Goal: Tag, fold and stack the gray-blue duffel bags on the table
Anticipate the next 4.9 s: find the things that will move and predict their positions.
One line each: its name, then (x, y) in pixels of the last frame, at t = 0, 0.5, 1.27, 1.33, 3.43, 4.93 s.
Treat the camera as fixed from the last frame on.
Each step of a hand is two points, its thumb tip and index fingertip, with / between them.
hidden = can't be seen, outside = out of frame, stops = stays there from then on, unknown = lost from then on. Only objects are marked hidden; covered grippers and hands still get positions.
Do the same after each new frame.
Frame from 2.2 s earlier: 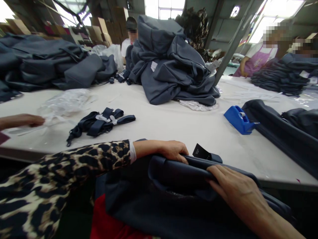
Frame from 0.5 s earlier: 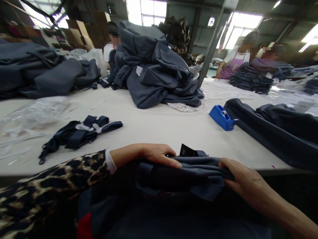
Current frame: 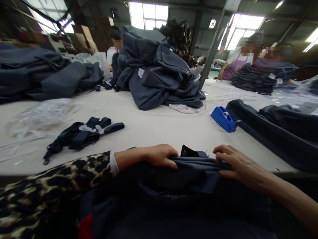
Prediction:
gray-blue duffel bag: (176, 200) (178, 200) (171, 175) (167, 168) (170, 162) (169, 162)
right hand: (216, 170)/(219, 168) (207, 180)/(193, 159) (183, 130)/(185, 129) (180, 127)/(181, 126) (171, 156)/(165, 157) (206, 194)/(201, 204)

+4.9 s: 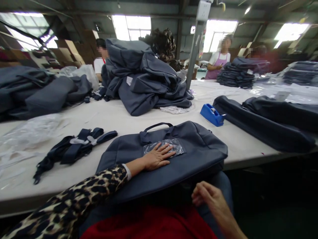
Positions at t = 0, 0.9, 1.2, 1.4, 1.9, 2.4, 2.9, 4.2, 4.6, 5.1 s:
gray-blue duffel bag: (164, 161) (164, 157) (166, 155) (172, 152) (164, 48) (168, 151) (168, 152) (156, 151) (163, 154) (156, 150)
left hand: (170, 162)/(175, 153) (163, 191)/(182, 173) (168, 157)/(170, 150) (167, 143)/(166, 137) (153, 98)/(167, 90) (162, 173)/(168, 176) (162, 152)/(163, 140) (175, 163)/(177, 152) (182, 157)/(182, 145) (180, 156)/(179, 143)
right hand: (197, 183)/(195, 194) (184, 180)/(180, 175) (180, 168)/(178, 167) (183, 156)/(184, 153) (160, 94)/(164, 96) (156, 182)/(148, 163) (158, 188)/(149, 169) (204, 156)/(201, 145) (200, 140)/(197, 135) (161, 110)/(162, 115)

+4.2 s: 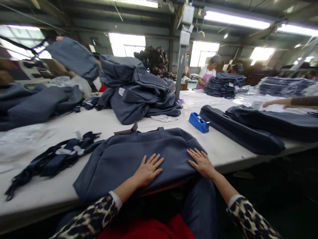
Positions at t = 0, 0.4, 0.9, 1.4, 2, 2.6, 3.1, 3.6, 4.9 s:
gray-blue duffel bag: (144, 159) (146, 161) (132, 155) (140, 154) (142, 156) (138, 155) (142, 154) stops
bunch of paper hang tags: (128, 130) (128, 130) (128, 130) (126, 137) (125, 136) (125, 137) (132, 140) (131, 139) (130, 148)
left hand: (162, 170)/(164, 160) (168, 164)/(169, 153) (165, 163)/(166, 151) (139, 144)/(141, 142) (138, 146)/(142, 141) (140, 160)/(144, 157) (130, 152)/(134, 144) (129, 155)/(133, 144) (124, 150)/(128, 147)
right hand: (189, 162)/(187, 152) (185, 147)/(183, 142) (149, 119)/(151, 124) (150, 153)/(151, 153) (159, 149)/(157, 149) (140, 154)/(146, 159) (140, 154)/(147, 157) (128, 133)/(130, 130) (136, 151)/(131, 145)

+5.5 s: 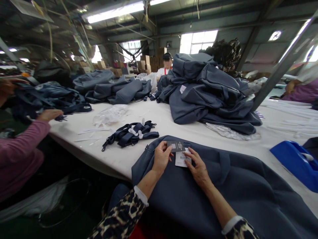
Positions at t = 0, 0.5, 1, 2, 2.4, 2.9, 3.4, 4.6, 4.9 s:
bunch of paper hang tags: (179, 153) (181, 155) (181, 154) (181, 151) (197, 148) (180, 154) (182, 156) stops
left hand: (173, 145)/(171, 145) (182, 158)/(178, 159) (177, 153)/(176, 155) (172, 145)/(175, 146) (169, 144)/(171, 145) (178, 159)/(181, 163) (183, 160)/(181, 165) (184, 150)/(184, 152) (185, 155)/(183, 155)
right hand: (186, 160)/(184, 153) (187, 157)/(188, 151) (185, 158)/(189, 149) (184, 161)/(182, 153) (198, 147)/(195, 152) (179, 158)/(182, 167) (181, 161)/(183, 172) (183, 158)/(179, 165) (182, 159)/(181, 166)

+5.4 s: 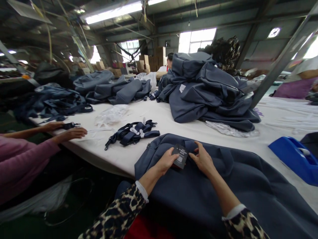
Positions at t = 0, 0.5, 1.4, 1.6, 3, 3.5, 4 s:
gray-blue duffel bag: (211, 186) (212, 186) (215, 188) (213, 186) (189, 170) outside outside
bunch of paper hang tags: (180, 157) (174, 150) (178, 151) (178, 156) (171, 147) (251, 147) outside
left hand: (183, 155)/(181, 152) (174, 149)/(175, 146) (177, 156)/(178, 147) (178, 157)/(181, 147) (205, 182)/(208, 168) outside outside
right hand: (191, 153)/(194, 142) (189, 142)/(187, 137) (184, 162)/(183, 153) (184, 167)/(183, 161) (223, 192)/(221, 188) outside outside

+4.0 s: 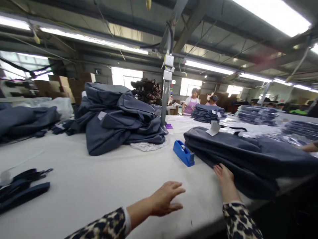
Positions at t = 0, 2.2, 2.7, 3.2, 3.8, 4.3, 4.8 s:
gray-blue duffel bag: (112, 131) (105, 154) (117, 171) (132, 196) (136, 203) (135, 197) (101, 233)
right hand: (224, 159)/(221, 160) (124, 158)/(131, 160) unknown

